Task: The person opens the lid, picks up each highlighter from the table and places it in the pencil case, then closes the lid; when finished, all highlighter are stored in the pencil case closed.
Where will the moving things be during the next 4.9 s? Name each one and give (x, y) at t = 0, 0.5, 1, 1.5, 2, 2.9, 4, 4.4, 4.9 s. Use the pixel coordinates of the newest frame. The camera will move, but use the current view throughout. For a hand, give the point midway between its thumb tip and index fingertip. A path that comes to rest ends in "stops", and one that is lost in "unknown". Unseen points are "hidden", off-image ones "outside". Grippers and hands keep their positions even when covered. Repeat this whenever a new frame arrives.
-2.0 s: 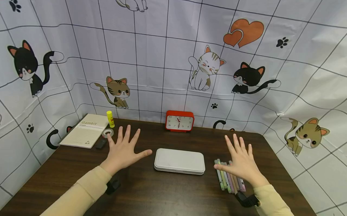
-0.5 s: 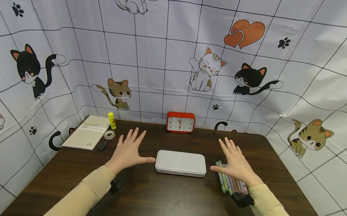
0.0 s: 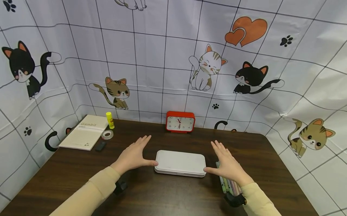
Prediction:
left hand: (152, 149) (156, 156) (160, 159) stops
right hand: (205, 155) (195, 158) (185, 163) (180, 164) (179, 164) (179, 167) stops

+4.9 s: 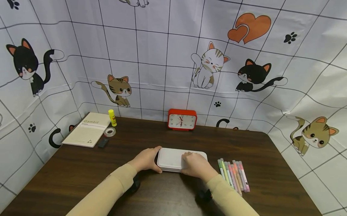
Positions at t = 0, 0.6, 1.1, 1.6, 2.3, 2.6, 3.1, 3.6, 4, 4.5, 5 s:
right hand: (181, 166) (180, 163) (181, 162) (183, 159) (192, 158) (194, 157) (194, 153) (196, 149) (200, 145) (203, 143) (203, 139)

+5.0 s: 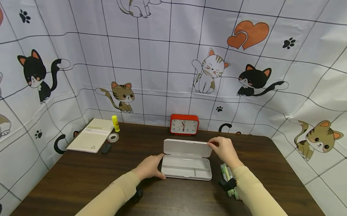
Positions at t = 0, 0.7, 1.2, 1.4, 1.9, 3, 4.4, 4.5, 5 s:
pink highlighter: (246, 178) (246, 178) (246, 178) (246, 178) (246, 178) (246, 178) (252, 183) (253, 183) (256, 183)
right hand: (205, 144) (205, 140) (205, 140) (205, 141) (205, 141) (226, 153) (247, 178) (247, 178) (250, 179)

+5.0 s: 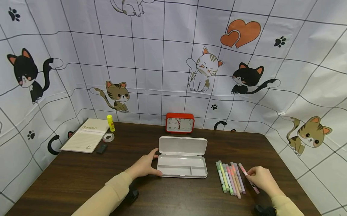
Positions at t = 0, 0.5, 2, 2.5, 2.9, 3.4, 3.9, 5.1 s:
pink highlighter: (249, 178) (247, 172) (210, 160) (198, 161) (192, 161) (187, 160) stops
right hand: (245, 175) (243, 171) (206, 159) (196, 160) (190, 160) (185, 159) (185, 159) (217, 160)

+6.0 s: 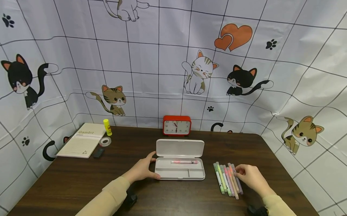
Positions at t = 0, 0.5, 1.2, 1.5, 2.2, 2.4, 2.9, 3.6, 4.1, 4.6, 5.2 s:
lavender highlighter: (237, 179) (238, 179) (241, 179) (243, 178) (234, 169) (230, 167) (217, 163) (202, 163) (192, 163) (184, 164) (185, 167)
right hand: (232, 172) (234, 173) (237, 175) (240, 174) (230, 168) (226, 166) (213, 162) (198, 162) (189, 163) (183, 163) (186, 161)

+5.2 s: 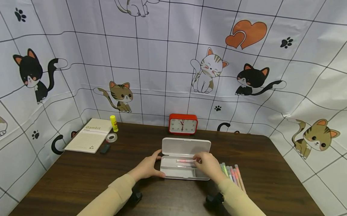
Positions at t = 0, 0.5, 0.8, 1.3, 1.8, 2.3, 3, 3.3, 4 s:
coral orange highlighter: (241, 179) (241, 179) (241, 179) (241, 179) (241, 179) (243, 181) (248, 181) (249, 181) (246, 174)
right hand: (192, 161) (199, 161) (206, 162) (218, 165) (230, 168) (237, 174) (242, 177) (242, 177) (239, 172)

